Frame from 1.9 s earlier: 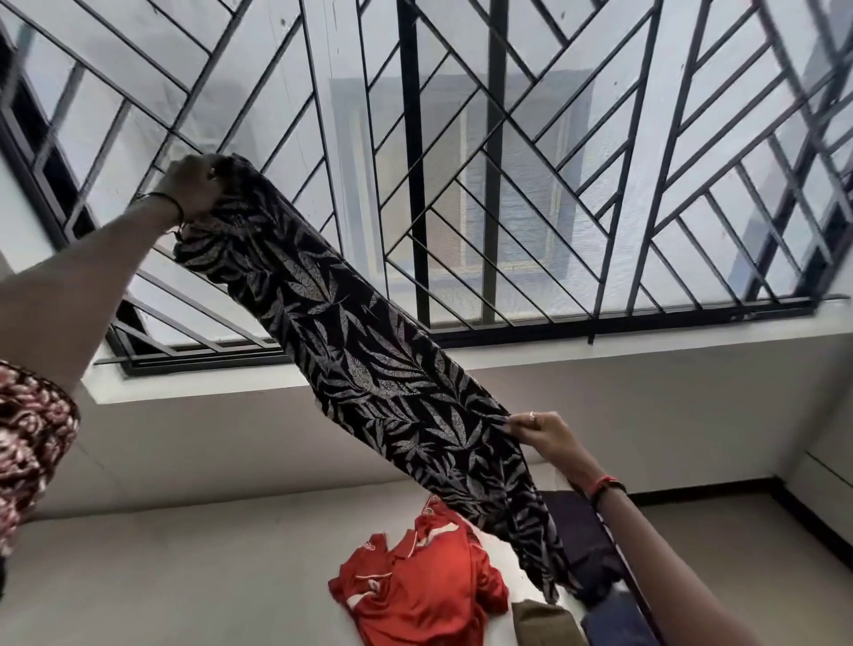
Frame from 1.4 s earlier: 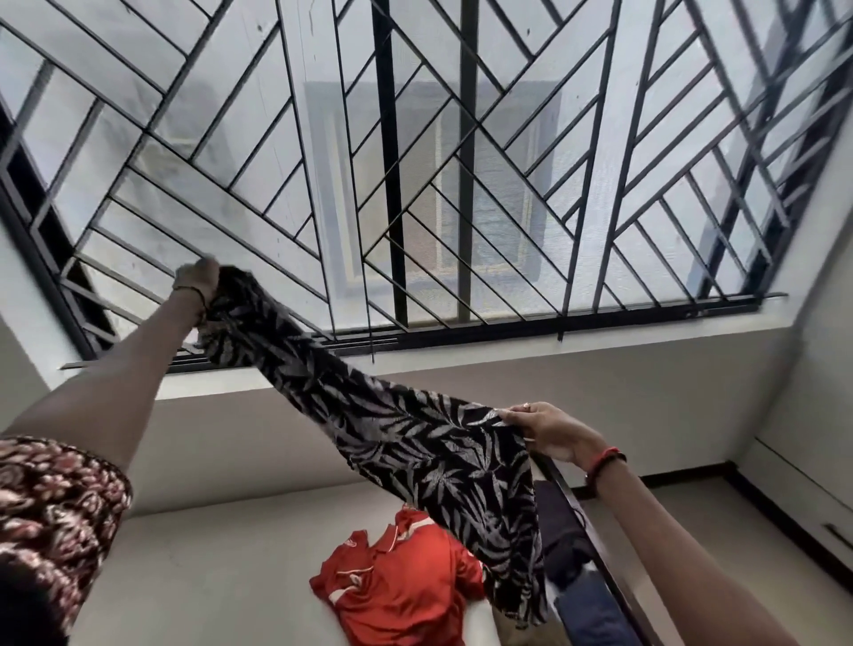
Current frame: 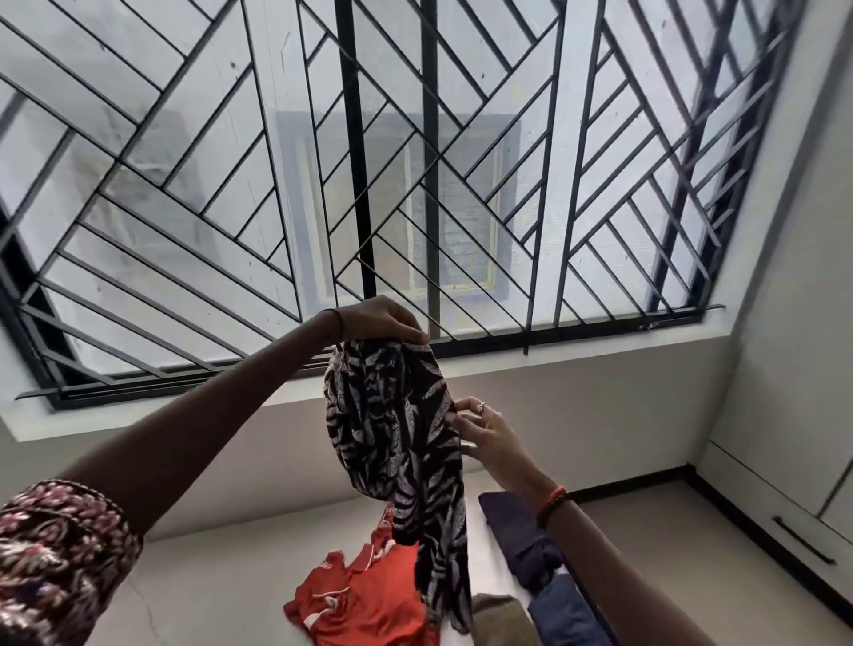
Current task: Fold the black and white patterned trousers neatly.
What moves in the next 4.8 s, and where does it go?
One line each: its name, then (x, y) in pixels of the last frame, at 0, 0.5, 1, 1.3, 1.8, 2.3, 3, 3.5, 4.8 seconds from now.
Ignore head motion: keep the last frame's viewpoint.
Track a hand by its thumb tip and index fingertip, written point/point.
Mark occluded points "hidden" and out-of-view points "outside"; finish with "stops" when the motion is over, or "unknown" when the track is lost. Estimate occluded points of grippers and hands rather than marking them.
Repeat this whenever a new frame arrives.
black and white leaf-patterned trousers: (407, 440) (400, 445) (430, 534) (410, 529) (408, 459) (389, 454) (463, 625) (467, 605) (447, 586)
left hand: (425, 339)/(421, 344) (390, 318)/(385, 323) (429, 409)/(437, 408) (451, 425)/(435, 438) (417, 360)/(409, 365) (380, 367)/(371, 372) (397, 466)/(402, 470) (451, 527)/(456, 529) (424, 493)/(425, 509)
right hand: (445, 418)/(447, 415) (454, 416)/(448, 418) (431, 409)/(428, 413) (447, 420)/(446, 415) (483, 513)/(486, 505) (527, 479)/(529, 483) (502, 482)/(506, 479) (474, 533)/(483, 532) (473, 498)/(478, 488)

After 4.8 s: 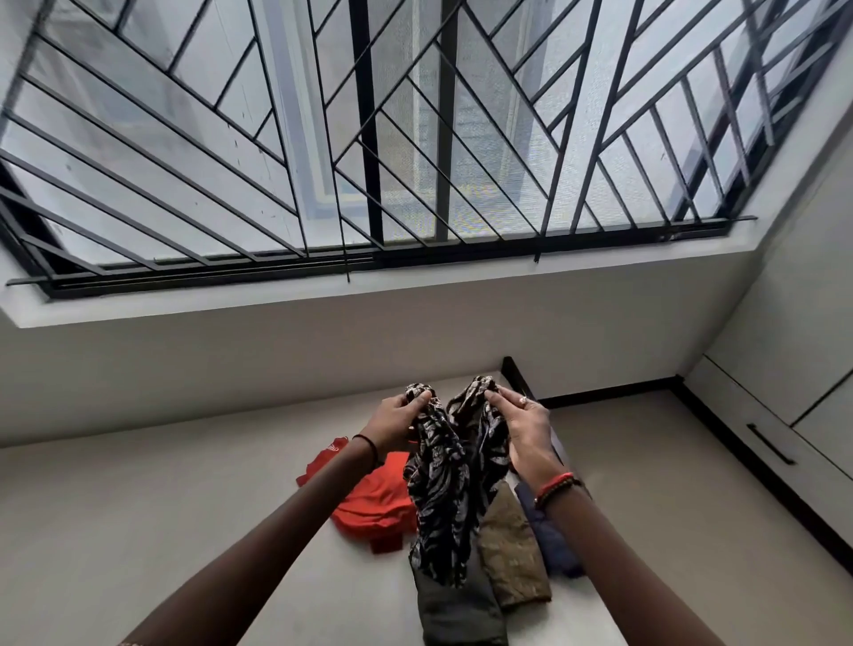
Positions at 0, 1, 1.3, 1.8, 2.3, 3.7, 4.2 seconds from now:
black and white leaf-patterned trousers: (450, 473) (454, 490) (443, 500) (428, 481) (377, 526) (277, 599) (273, 601)
left hand: (431, 391)/(431, 406) (424, 408)/(435, 415) (418, 403)/(431, 408) (410, 435)/(370, 388) (349, 471)/(357, 460) outside (217, 562)/(227, 540)
right hand: (480, 397)/(485, 388) (450, 409)/(445, 393) (423, 432)/(424, 395) (424, 419)/(413, 379) (369, 491)/(355, 445) outside (290, 518)/(291, 498)

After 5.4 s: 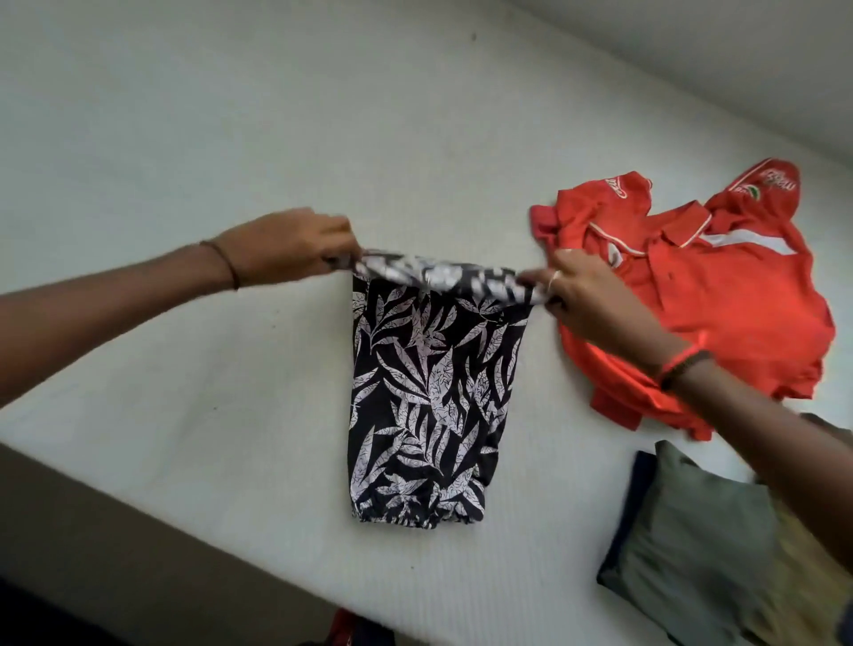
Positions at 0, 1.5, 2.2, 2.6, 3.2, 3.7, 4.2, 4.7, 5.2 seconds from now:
black and white leaf-patterned trousers: (429, 380) (445, 355) (438, 448) (438, 449) (513, 501) (541, 518) outside outside outside
left hand: (351, 257)/(352, 250) (376, 247)/(379, 226) (393, 387)/(389, 337) (406, 406)/(408, 354) (444, 468)/(426, 464) (467, 449)/(447, 428) (630, 562)/(611, 522) (708, 565)/(680, 520) (715, 576)/(695, 489)
right hand: (544, 289)/(524, 267) (530, 292)/(533, 266) (465, 395)/(481, 350) (443, 415)/(451, 376) (498, 491)/(497, 487) (503, 492)/(510, 451) (680, 619)/(677, 563) (735, 598)/(748, 560) (770, 596)/(830, 576)

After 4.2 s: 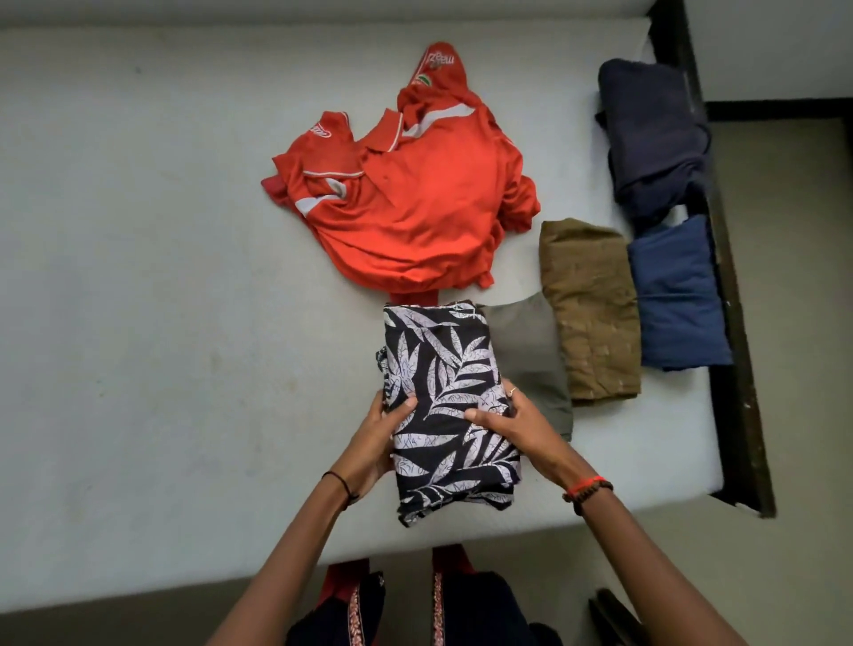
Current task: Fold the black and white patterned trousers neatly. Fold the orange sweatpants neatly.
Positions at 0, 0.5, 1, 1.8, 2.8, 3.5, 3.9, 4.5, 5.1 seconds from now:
black and white leaf-patterned trousers: (449, 406) (542, 365) (560, 366) (547, 368) (547, 368) (547, 368) hidden hidden hidden
orange-red polo shirt with white trim: (411, 187) (411, 187) (411, 187) (411, 187) (405, 214) hidden hidden hidden hidden
left hand: (417, 399)/(408, 381) (501, 370)/(483, 351) (504, 374)/(458, 322) (408, 299)/(401, 285) (367, 171)/(381, 176) unknown
right hand: (463, 415)/(471, 381) (535, 381)/(547, 350) (547, 364)/(578, 326) (521, 269)/(518, 250) (405, 90)/(375, 65) unknown

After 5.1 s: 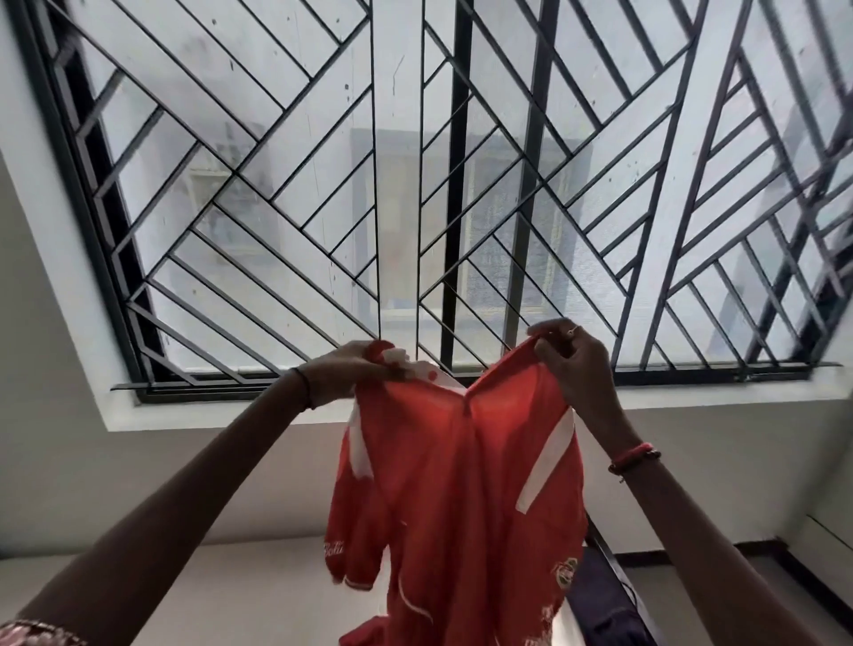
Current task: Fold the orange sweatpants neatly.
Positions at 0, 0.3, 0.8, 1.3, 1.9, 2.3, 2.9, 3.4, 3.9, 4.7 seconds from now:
orange-red polo shirt with white trim: (460, 499) (481, 506) (474, 497) (478, 494) (492, 503) (498, 515) (470, 508) (492, 502) (493, 506) (463, 517)
left hand: (410, 381)/(407, 367) (403, 377)/(408, 379) (429, 322)/(432, 338) (468, 330)/(471, 332) (482, 331)/(494, 332) (504, 357)/(488, 354) (488, 337)/(483, 335) (490, 339)/(488, 334) (487, 343)/(495, 345) (485, 364)/(488, 369)
right hand: (538, 344)/(529, 334) (541, 346)/(544, 342) (522, 327)/(515, 316) (496, 334)/(484, 313) (495, 330)/(480, 316) (505, 345)/(489, 339) (500, 347)/(486, 337) (489, 343)/(494, 347) (503, 349)/(498, 343) (490, 405)/(485, 402)

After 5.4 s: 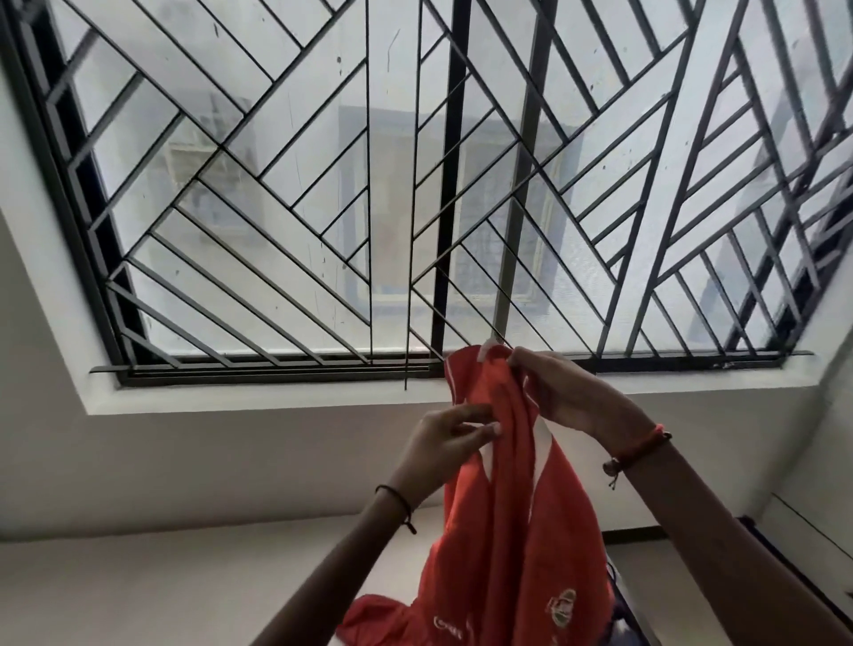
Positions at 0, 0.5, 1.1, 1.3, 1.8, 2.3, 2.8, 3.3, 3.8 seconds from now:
orange-red polo shirt with white trim: (513, 513) (483, 510) (473, 518) (482, 525) (471, 522) (441, 538) (446, 555) (455, 564) (461, 565)
left hand: (498, 431)/(500, 418) (459, 394)/(464, 385) (474, 412)/(479, 415) (476, 416)/(474, 419) (468, 409)/(473, 411) (459, 424)/(463, 420) (471, 435)/(461, 427) (466, 451)/(477, 414) (476, 431)/(482, 425)
right hand: (501, 358)/(505, 368) (515, 363)/(516, 369) (483, 370)/(481, 378) (474, 376)/(473, 387) (463, 380)/(478, 374) (461, 421)/(474, 421) (469, 435)/(466, 435) (471, 452)/(470, 442) (486, 439)/(483, 429)

